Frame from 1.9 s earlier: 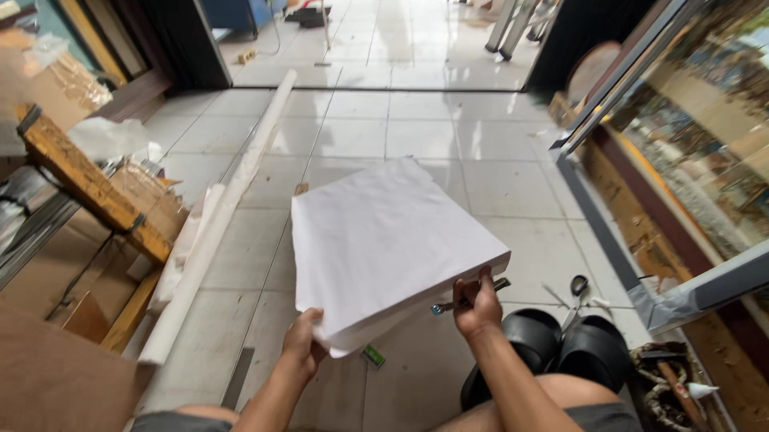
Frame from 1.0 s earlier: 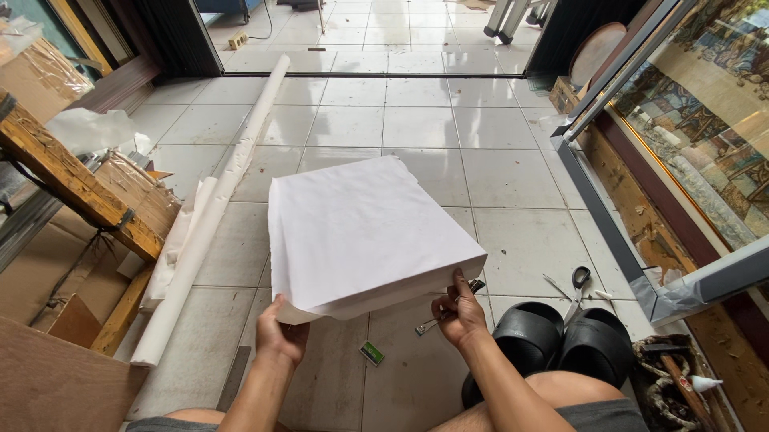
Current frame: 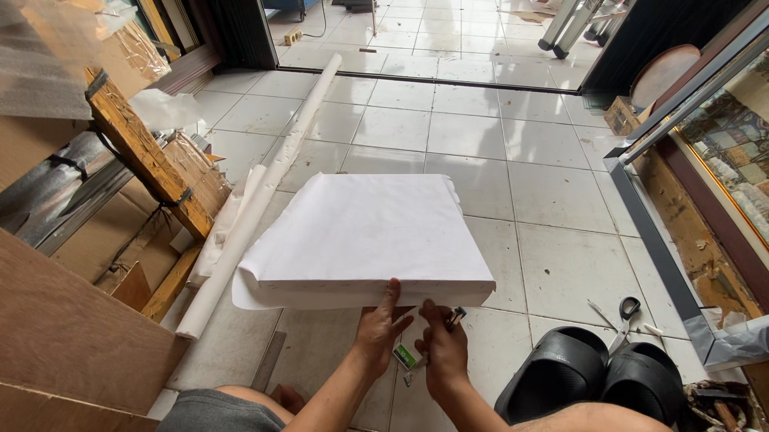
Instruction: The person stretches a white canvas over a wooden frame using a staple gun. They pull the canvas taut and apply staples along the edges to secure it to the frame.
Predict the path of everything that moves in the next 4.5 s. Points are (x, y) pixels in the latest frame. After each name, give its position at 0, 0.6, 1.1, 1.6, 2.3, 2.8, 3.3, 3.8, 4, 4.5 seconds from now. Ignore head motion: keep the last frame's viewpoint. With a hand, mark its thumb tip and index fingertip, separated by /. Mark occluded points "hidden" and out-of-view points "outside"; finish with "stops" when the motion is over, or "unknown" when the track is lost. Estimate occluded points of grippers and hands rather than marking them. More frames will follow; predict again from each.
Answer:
teal and metal stapler: (437, 342) (432, 341) (433, 335) (440, 335) (453, 308) (478, 289) (452, 291) (447, 291) (449, 299) (441, 301)
left hand: (396, 282)/(412, 287) (405, 282)/(422, 300) (408, 285)/(416, 296) (405, 282)/(410, 294) (421, 286)/(423, 300) (424, 275)/(425, 265) (429, 273)/(434, 274) (430, 276)/(442, 284) (429, 275)/(426, 294) (429, 284)/(432, 298)
right hand: (428, 303)/(428, 311) (426, 295)/(429, 295) (422, 303)/(419, 306) (426, 296)/(434, 299) (426, 291)/(445, 324) (451, 264)/(431, 270) (424, 283)/(452, 278) (438, 290)/(435, 300) (454, 291)/(442, 285) (449, 301)/(451, 307)

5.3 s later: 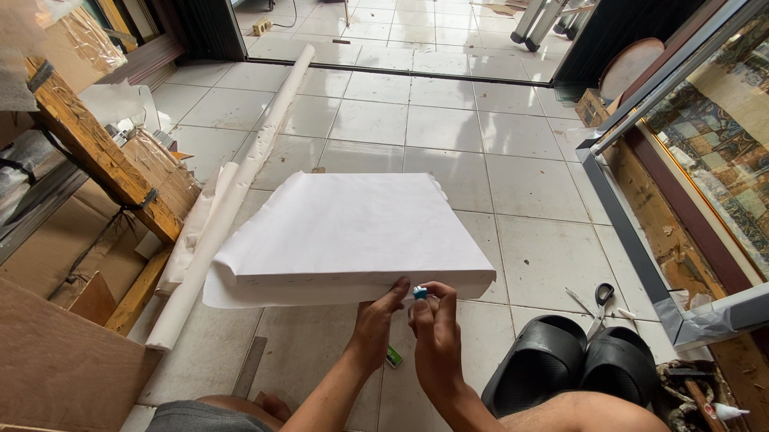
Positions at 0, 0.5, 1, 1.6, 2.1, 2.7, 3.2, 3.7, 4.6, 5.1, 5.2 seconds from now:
white canvas on wooden frame: (359, 235) (358, 236) (358, 236) (358, 237) (359, 237) (361, 237) (360, 237) (358, 238) (349, 240) stops
teal and metal stapler: (422, 301) (426, 323) (435, 317) (431, 311) (438, 331) (424, 302) (419, 298) (416, 297) (446, 309) (437, 338) (436, 336)
left hand: (406, 279)/(414, 279) (403, 282)/(419, 292) (406, 284)/(404, 301) (407, 283)/(404, 295) (409, 286)/(393, 306) (410, 284)/(413, 289) (417, 291)/(424, 298) (416, 288)/(423, 297) (407, 283)/(400, 280) (392, 281)/(395, 273) (394, 281)/(402, 280)
right hand: (420, 302)/(420, 294) (416, 295)/(407, 290) (427, 288)/(429, 295) (424, 295)/(422, 292) (434, 316)/(433, 300) (418, 307)/(429, 296) (412, 302)/(419, 299) (413, 300)/(419, 300) (443, 309)/(450, 299) (440, 292)/(444, 295) (435, 290)/(440, 292)

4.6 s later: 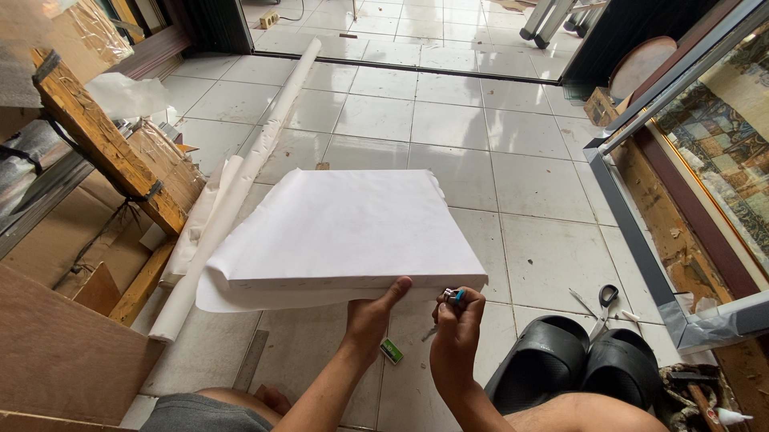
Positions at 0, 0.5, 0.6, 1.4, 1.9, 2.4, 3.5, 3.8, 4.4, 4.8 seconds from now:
white canvas on wooden frame: (352, 235) (347, 231) (348, 233) (347, 235) (344, 230) (340, 228) (324, 228) stops
teal and metal stapler: (448, 307) (438, 336) (438, 334) (436, 324) (436, 331) (440, 315) (432, 308) (425, 310) (422, 298) (422, 299)
left hand: (410, 280)/(403, 276) (395, 278)/(398, 270) (397, 277)/(405, 277) (407, 281)/(404, 297) (399, 272)/(386, 261) (395, 265)/(414, 306) (412, 277)/(408, 272) (416, 279)/(413, 301) (413, 276)/(410, 306) (411, 278)/(405, 299)
right hand: (446, 307)/(452, 297) (443, 289)/(447, 292) (437, 288)/(442, 290) (423, 296)/(422, 297) (434, 286)/(441, 285) (422, 291)/(438, 316) (434, 303)/(415, 304) (430, 290)/(420, 319) (424, 287)/(417, 315) (423, 286)/(420, 314)

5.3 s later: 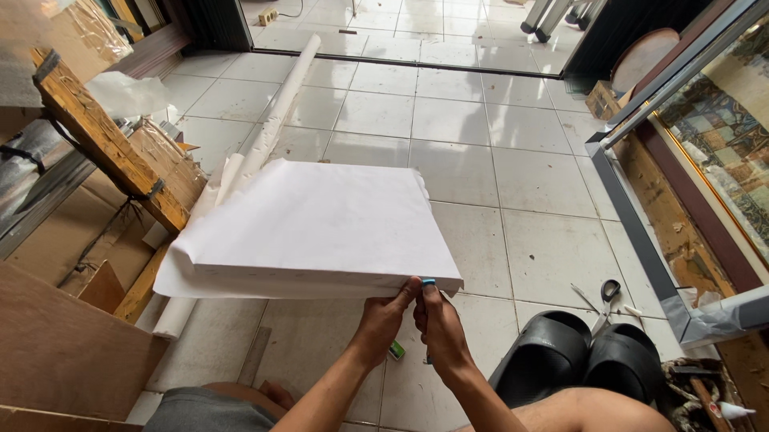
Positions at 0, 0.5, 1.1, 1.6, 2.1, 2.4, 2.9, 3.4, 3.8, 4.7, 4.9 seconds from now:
white canvas on wooden frame: (324, 228) (309, 234) (315, 237) (312, 237) (309, 236) (308, 236) (309, 236) (314, 227) stops
teal and metal stapler: (428, 307) (427, 307) (455, 296) (451, 283) (458, 284) (455, 277) (445, 277) (459, 283) (449, 284) (468, 282) (454, 307)
left hand: (419, 279)/(418, 299) (419, 274)/(418, 308) (412, 278)/(412, 288) (411, 276)/(412, 283) (412, 273)/(413, 277) (413, 272)/(414, 285) (414, 286)/(389, 307) (415, 270)/(414, 284) (416, 271)/(424, 276) (413, 267)/(408, 288) (416, 267)/(399, 298)
right hand: (429, 285)/(429, 314) (435, 280)/(421, 305) (441, 286)/(428, 282) (431, 266)/(433, 286) (432, 274)/(435, 284) (426, 278)/(437, 282) (415, 275)/(439, 283) (445, 289)/(448, 281) (418, 279)/(435, 282) (450, 266)/(456, 298) (440, 282)/(437, 295)

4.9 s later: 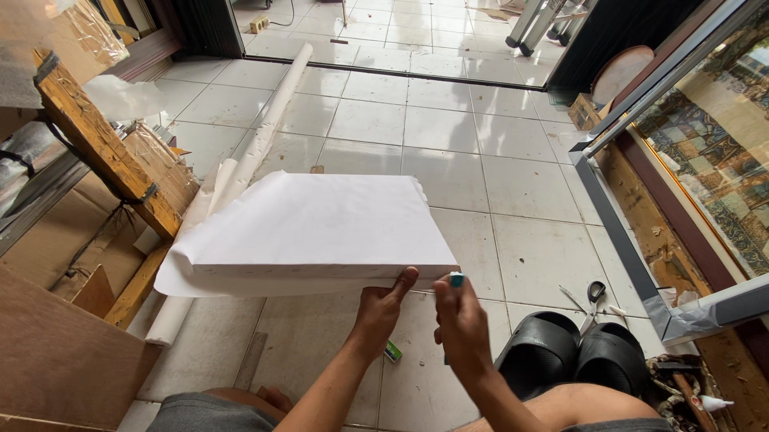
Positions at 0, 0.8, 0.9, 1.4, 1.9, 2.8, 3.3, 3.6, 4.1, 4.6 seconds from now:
teal and metal stapler: (453, 306) (425, 309) (424, 309) (424, 306) (429, 323) (453, 290) (450, 296) (454, 290) (460, 289) (438, 294)
left hand: (416, 268)/(400, 298) (414, 271)/(414, 305) (412, 270)/(412, 302) (424, 274)/(417, 313) (407, 264)/(415, 265) (418, 273)/(427, 270) (434, 260)/(434, 277) (426, 267)/(425, 263) (431, 268)/(429, 277) (421, 282)/(423, 290)
right hand: (440, 282)/(436, 295) (427, 282)/(427, 315) (426, 282)/(427, 314) (428, 280)/(420, 319) (406, 320)/(436, 340) (437, 282)/(435, 281) (433, 288)/(434, 275) (432, 282)/(436, 274) (440, 284)/(441, 276) (407, 294)/(423, 292)

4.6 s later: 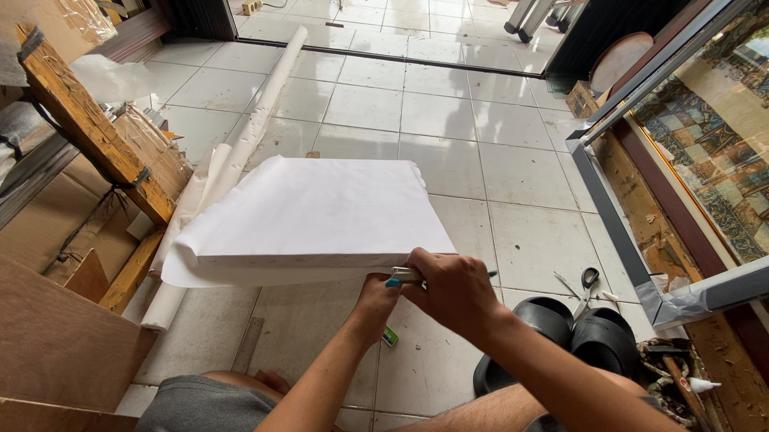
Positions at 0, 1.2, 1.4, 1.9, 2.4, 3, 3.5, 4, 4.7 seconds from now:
white canvas on wooden frame: (320, 216) (323, 212) (322, 212) (327, 215) (327, 215) (313, 225) (319, 230) (328, 230) (338, 233)
teal and metal stapler: (434, 277) (443, 294) (431, 303) (422, 293) (418, 303) (418, 301) (438, 290) (424, 297) (446, 279)
left hand: (417, 266)/(419, 275) (417, 255)/(415, 252) (418, 256)/(417, 255) (419, 258)/(421, 268) (431, 270)/(414, 294) (427, 263)/(415, 302) (387, 255)/(412, 250) (400, 260)/(406, 270) (416, 264)/(438, 275)
right hand: (403, 278)/(419, 276) (428, 276)/(430, 286) (437, 293)/(428, 311) (427, 278)/(419, 293) (426, 279)/(420, 308) (423, 269)/(422, 306) (430, 264)/(438, 273) (417, 266)/(423, 290) (424, 267)/(421, 274)

